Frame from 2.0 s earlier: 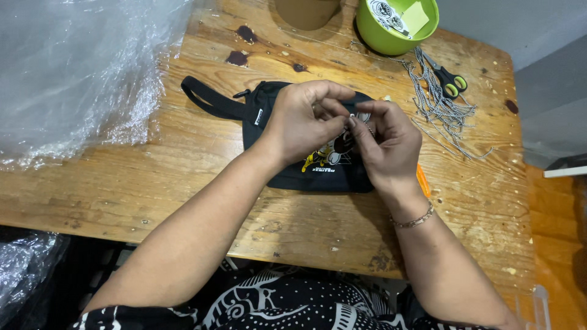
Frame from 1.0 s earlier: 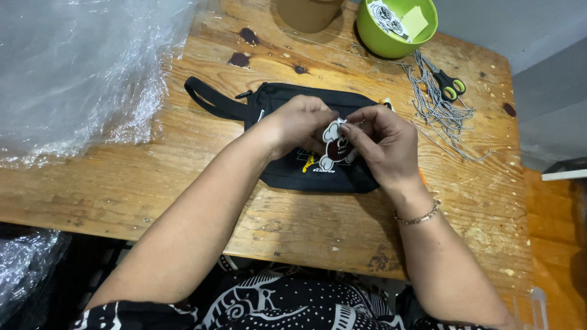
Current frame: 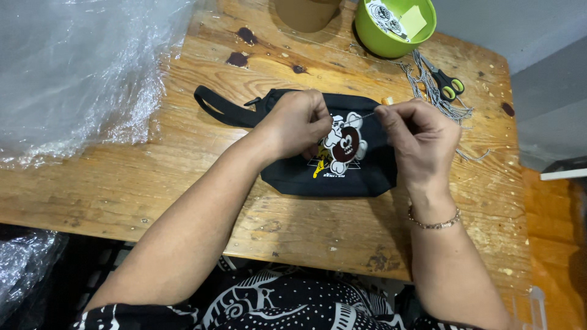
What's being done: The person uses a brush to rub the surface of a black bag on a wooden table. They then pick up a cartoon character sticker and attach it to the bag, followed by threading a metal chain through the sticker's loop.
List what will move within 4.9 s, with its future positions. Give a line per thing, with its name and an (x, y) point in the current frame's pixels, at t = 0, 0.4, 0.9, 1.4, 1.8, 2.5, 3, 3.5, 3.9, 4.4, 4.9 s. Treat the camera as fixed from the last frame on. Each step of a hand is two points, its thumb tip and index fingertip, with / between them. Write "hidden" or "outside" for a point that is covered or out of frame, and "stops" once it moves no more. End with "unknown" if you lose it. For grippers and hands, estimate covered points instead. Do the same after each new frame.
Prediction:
black zip pouch with strap: (327, 145) (327, 145) (327, 145) (327, 145) (327, 145) (327, 145) (327, 145) (327, 145) (336, 151) stops
cartoon character tag: (346, 143) (348, 152) (346, 155) (343, 142) (345, 145) (348, 146) (370, 169) (348, 165) (329, 167) (325, 166) (330, 165)
thin metal chain: (365, 116) (355, 113) (345, 121) (351, 123) (353, 132) (354, 130) (362, 136) (330, 120) (310, 123) (308, 123) (313, 119)
left hand: (333, 126)/(327, 133) (331, 126)/(337, 118) (334, 123)/(349, 116) (338, 115)/(351, 101) (341, 116)/(355, 106) (348, 120)/(359, 95) (358, 124)/(364, 99) (326, 112)/(339, 90) (274, 89)/(274, 91) (293, 102)/(292, 100) (293, 93)/(294, 87)
right hand: (377, 106)/(379, 114) (369, 119)/(369, 115) (352, 129)/(347, 127) (367, 125)/(360, 120) (371, 126)/(376, 124) (371, 113)/(362, 105) (370, 137)/(362, 134) (333, 125)/(326, 121) (317, 130)/(312, 127) (316, 129)/(311, 127) (319, 124)/(315, 124)

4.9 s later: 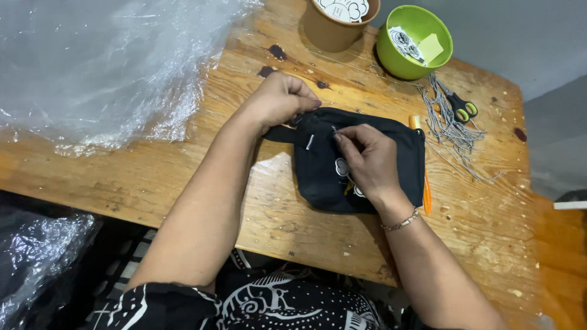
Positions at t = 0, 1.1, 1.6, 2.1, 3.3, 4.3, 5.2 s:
cartoon character tag: (348, 174) (340, 152) (332, 150) stops
thin metal chain: (335, 130) (322, 108) (314, 108) (314, 109) (317, 107) (316, 107) (312, 108)
left hand: (318, 106)/(318, 101) (316, 105)/(316, 97) (312, 107)/(315, 101) (311, 104)/(315, 99) (316, 111)/(316, 89) (312, 106)/(313, 89) (308, 109)/(310, 91)
right hand: (340, 136)/(336, 135) (327, 111)/(324, 110) (318, 110)/(317, 110) stops

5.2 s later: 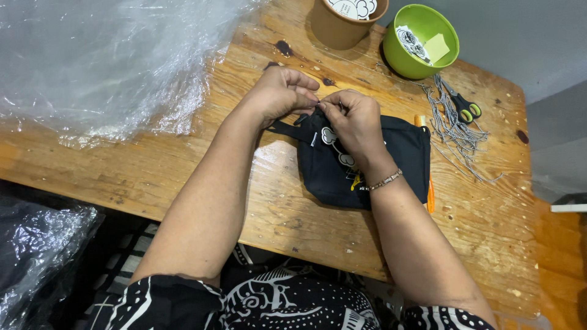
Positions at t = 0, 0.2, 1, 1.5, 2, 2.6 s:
thin metal chain: (318, 105) (319, 105) (317, 106) (323, 110) (333, 102) (331, 99)
left hand: (315, 106)/(317, 88) (315, 105)/(317, 87) (311, 100)/(310, 79) (309, 95)/(316, 74) (324, 93)/(332, 69) (328, 100)/(340, 79)
right hand: (323, 106)/(320, 105) (324, 107)/(321, 105) (322, 109)/(320, 106) (338, 113)/(333, 100) (334, 102)/(332, 99) (330, 108)/(322, 113)

